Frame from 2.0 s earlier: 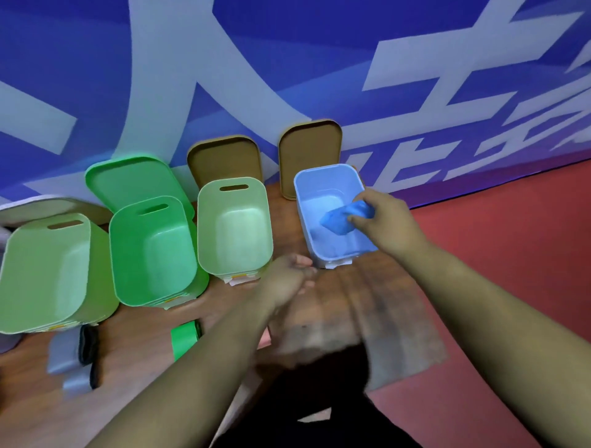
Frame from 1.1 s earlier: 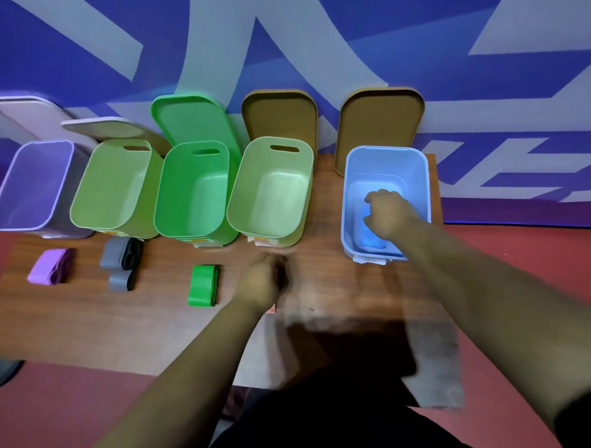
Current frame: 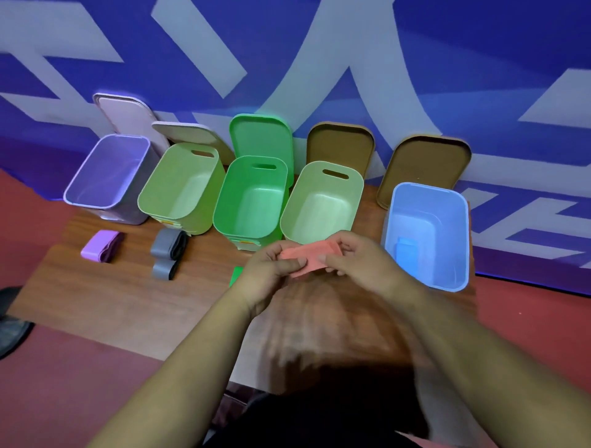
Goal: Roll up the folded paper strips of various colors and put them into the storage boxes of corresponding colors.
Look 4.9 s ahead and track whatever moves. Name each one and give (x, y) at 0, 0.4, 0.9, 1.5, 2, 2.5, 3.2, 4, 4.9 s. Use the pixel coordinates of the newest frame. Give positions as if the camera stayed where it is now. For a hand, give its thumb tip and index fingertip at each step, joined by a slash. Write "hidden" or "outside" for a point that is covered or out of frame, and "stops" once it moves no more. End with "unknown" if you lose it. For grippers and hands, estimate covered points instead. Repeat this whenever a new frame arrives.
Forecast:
folded salmon-pink strip: (311, 256) (313, 213) (309, 237) (302, 227) stops
folded green strip: (236, 276) (236, 276) (242, 284) (237, 288) (239, 229) (244, 200) (252, 226) hidden (246, 218)
folded gray strip: (168, 251) (168, 251) (168, 251) (168, 251) (168, 251) (168, 251) (170, 255) (160, 254) (155, 192)
left hand: (304, 264)/(303, 254) (251, 272)/(256, 269) (235, 282)/(253, 262) (237, 286)/(249, 284) (240, 235)/(241, 225) (160, 243)/(171, 241) (157, 253)/(169, 235) (147, 254)/(162, 247) (124, 222)/(129, 222)
right hand: (321, 258)/(324, 253) (324, 211)/(321, 207) (315, 234)/(311, 229) (291, 216)/(289, 221) (252, 231)/(256, 225) (255, 201)/(257, 189) (258, 215)/(254, 205) (185, 207)/(182, 207) (164, 192)/(169, 179)

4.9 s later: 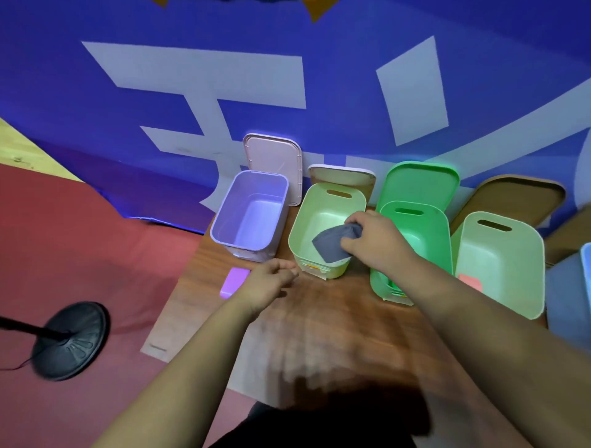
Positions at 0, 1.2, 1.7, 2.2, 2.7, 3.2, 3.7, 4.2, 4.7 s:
folded gray strip: (334, 242) (319, 248) (318, 244) stops
folded purple strip: (235, 282) (241, 293) (254, 272) (259, 220) (253, 236) (260, 244) stops
pale lilac ridged lid: (274, 162) (274, 162) (274, 162) (274, 162) (274, 162) (274, 162) (273, 159) (264, 154) (251, 200)
left hand: (296, 272)/(296, 271) (234, 278)/(240, 269) (232, 278)/(242, 265) (245, 230)/(243, 223) (209, 236)/(210, 222) (211, 230)/(210, 221) (237, 155)/(239, 143) (225, 144)/(229, 124) (212, 234)/(210, 219)
right hand: (348, 244)/(346, 229) (327, 236)/(327, 227) (273, 217)/(272, 222) (260, 220)/(262, 215) (253, 225)/(253, 219) (260, 224)/(261, 219) (288, 147)/(291, 138) (283, 151)/(282, 144) (262, 234)/(255, 227)

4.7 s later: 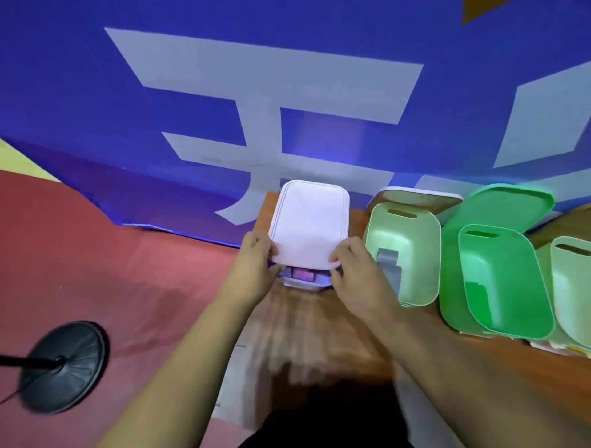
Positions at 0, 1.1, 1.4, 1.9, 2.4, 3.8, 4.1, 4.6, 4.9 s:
pale lilac lid: (416, 199) (416, 199) (416, 199) (420, 199) (421, 206) (403, 251) (401, 247) stops
left hand: (274, 270)/(274, 254) (303, 262)/(295, 251) (364, 230)/(360, 230) (390, 207)/(399, 191) (405, 206)/(401, 202) (394, 296)/(377, 285) (437, 260)/(433, 251) (497, 210)/(498, 190) (497, 209)/(488, 203)
right hand: (340, 272)/(333, 264) (350, 267)/(344, 262) (417, 228)/(414, 218) (452, 211)/(444, 191) (457, 212)/(446, 208) (434, 317)/(423, 301) (492, 273)/(480, 265) (564, 224)/(561, 190) (561, 214)/(550, 205)

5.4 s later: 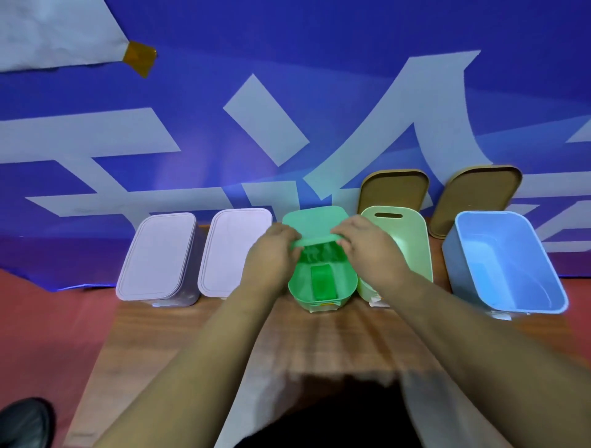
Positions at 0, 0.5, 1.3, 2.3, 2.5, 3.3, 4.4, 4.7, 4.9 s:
green lid: (316, 226) (319, 256) (318, 260) (316, 255) (317, 255) (306, 249) stops
brown lid: (393, 189) (393, 189) (393, 189) (393, 189) (393, 189) (396, 189) (399, 250) (398, 257) (398, 257)
left hand: (297, 250)/(296, 240) (297, 305)/(305, 292) (309, 308)/(306, 289) (306, 286)/(302, 226) (306, 284)/(302, 226) (379, 188)/(372, 178) (380, 295)/(382, 279) (381, 303)/(385, 285) (389, 303)/(384, 282)
right hand: (342, 243)/(334, 233) (360, 307)/(343, 289) (348, 309)/(339, 285) (315, 263)/(323, 233) (316, 262)/(324, 234) (422, 190)/(420, 167) (427, 296)/(421, 285) (431, 311)/(419, 294) (429, 305)/(421, 294)

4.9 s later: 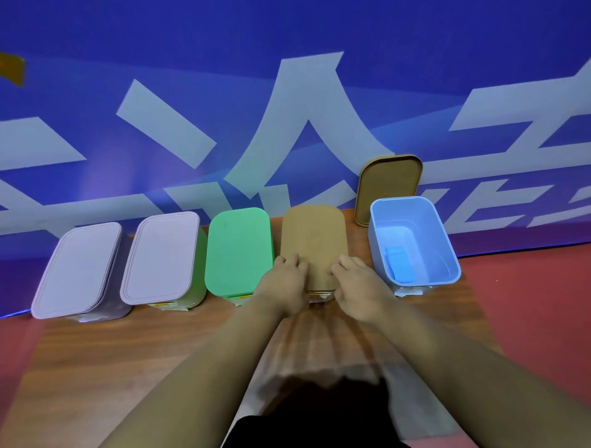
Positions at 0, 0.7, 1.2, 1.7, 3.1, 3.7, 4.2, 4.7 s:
brown lid: (388, 182) (388, 182) (388, 182) (390, 179) (398, 213) (405, 227) (407, 236) (409, 237)
left hand: (305, 290)/(301, 272) (302, 286)/(303, 224) (306, 255)/(304, 221) (374, 181)/(365, 173) (408, 246)/(389, 233) (406, 267)/(383, 238) (400, 274)/(391, 259) (404, 275)/(393, 256)
right hand: (340, 288)/(334, 279) (321, 261)/(330, 232) (337, 241)/(337, 230) (414, 173)/(421, 160) (433, 234)/(439, 230) (433, 268)/(445, 239) (434, 275)/(446, 248) (435, 278)/(448, 253)

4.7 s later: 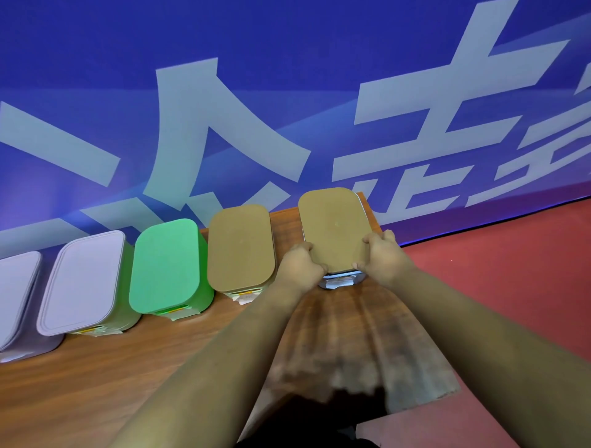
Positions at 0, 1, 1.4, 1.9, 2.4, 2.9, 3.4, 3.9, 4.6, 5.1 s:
brown lid: (335, 230) (337, 229) (334, 232) (334, 232) (335, 232) (332, 230) (341, 212) (340, 224) (338, 233) (337, 232)
left hand: (323, 267)/(315, 251) (305, 250)/(303, 251) (296, 251)/(295, 256) (312, 254)/(314, 252) (311, 257)/(315, 251) (312, 256)/(315, 251) (320, 235)/(311, 237) (317, 235)/(309, 240) (320, 257)/(311, 257) (322, 252)/(310, 249)
right hand: (355, 266)/(367, 240) (359, 241)/(370, 229) (347, 233)/(357, 222) (365, 245)/(371, 236) (361, 237)/(363, 226) (360, 233)/(358, 221) (377, 204)/(373, 194) (377, 210)/(373, 205) (361, 230)/(366, 227) (361, 226)/(365, 220)

